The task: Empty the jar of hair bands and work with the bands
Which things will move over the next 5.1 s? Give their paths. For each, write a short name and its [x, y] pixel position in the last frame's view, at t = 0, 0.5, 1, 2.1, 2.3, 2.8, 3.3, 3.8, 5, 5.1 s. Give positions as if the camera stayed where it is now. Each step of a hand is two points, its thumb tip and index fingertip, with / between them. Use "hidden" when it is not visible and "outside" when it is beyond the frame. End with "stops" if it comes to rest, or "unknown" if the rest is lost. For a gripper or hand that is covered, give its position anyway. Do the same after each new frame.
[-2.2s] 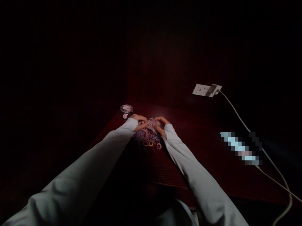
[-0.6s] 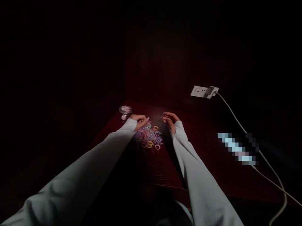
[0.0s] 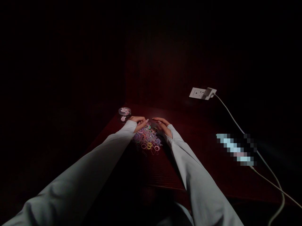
small pink hair band: hidden [152, 127] [165, 120] hidden hidden hidden hidden hidden hidden hidden
right hand: [157, 121]/[153, 120] [151, 125]/[147, 124] [168, 118]/[165, 118] [164, 121]/[163, 122] [155, 119]/[153, 124] [149, 124]/[149, 127] [150, 124]/[149, 127] [149, 124]/[148, 127] [151, 123]/[151, 126] [152, 122]/[151, 126]

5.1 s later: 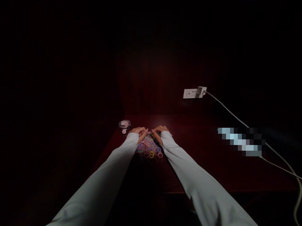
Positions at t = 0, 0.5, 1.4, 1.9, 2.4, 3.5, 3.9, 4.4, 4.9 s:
small pink hair band: [151, 132] [154, 130] [169, 131] hidden hidden hidden hidden hidden hidden
right hand: [151, 130]/[151, 133] [155, 128]/[154, 131] [170, 127]/[171, 130] [169, 122]/[168, 123] [151, 131]/[151, 130] [150, 131]/[151, 135] stops

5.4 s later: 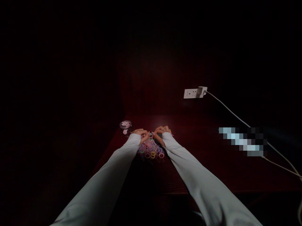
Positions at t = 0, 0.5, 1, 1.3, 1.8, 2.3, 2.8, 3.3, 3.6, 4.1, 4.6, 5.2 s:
left hand: [148, 134]/[143, 139] [148, 133]/[144, 138] [148, 132]/[144, 138] [148, 132]/[144, 138] [148, 132]/[144, 138] [149, 133]/[145, 138] [150, 133]/[150, 134] stops

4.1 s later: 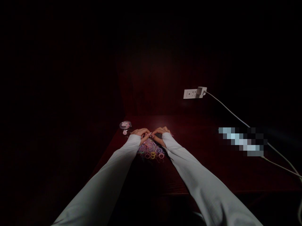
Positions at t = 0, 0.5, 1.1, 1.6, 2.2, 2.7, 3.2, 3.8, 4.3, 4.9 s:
small pink hair band: [151, 134] [152, 134] [152, 134] [152, 134] [152, 134] [152, 134] [153, 132] [153, 132] [170, 132] hidden
right hand: [151, 136]/[151, 137] [151, 136]/[151, 137] [152, 136]/[152, 137] [154, 135]/[152, 137] [152, 136]/[152, 137] [152, 136]/[151, 137] [155, 131]/[152, 132] [155, 129]/[155, 131] [172, 128]/[172, 131] [155, 133]/[154, 133]

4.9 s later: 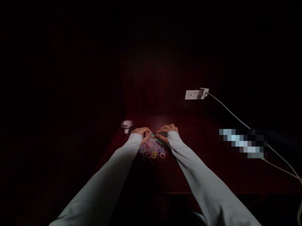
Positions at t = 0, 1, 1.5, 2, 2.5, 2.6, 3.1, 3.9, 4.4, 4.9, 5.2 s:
right hand: [156, 133]/[155, 132] [151, 140]/[150, 139] [150, 138]/[151, 138] [151, 136]/[152, 136] [154, 130]/[154, 137] [153, 131]/[154, 137] [152, 133]/[153, 137] stops

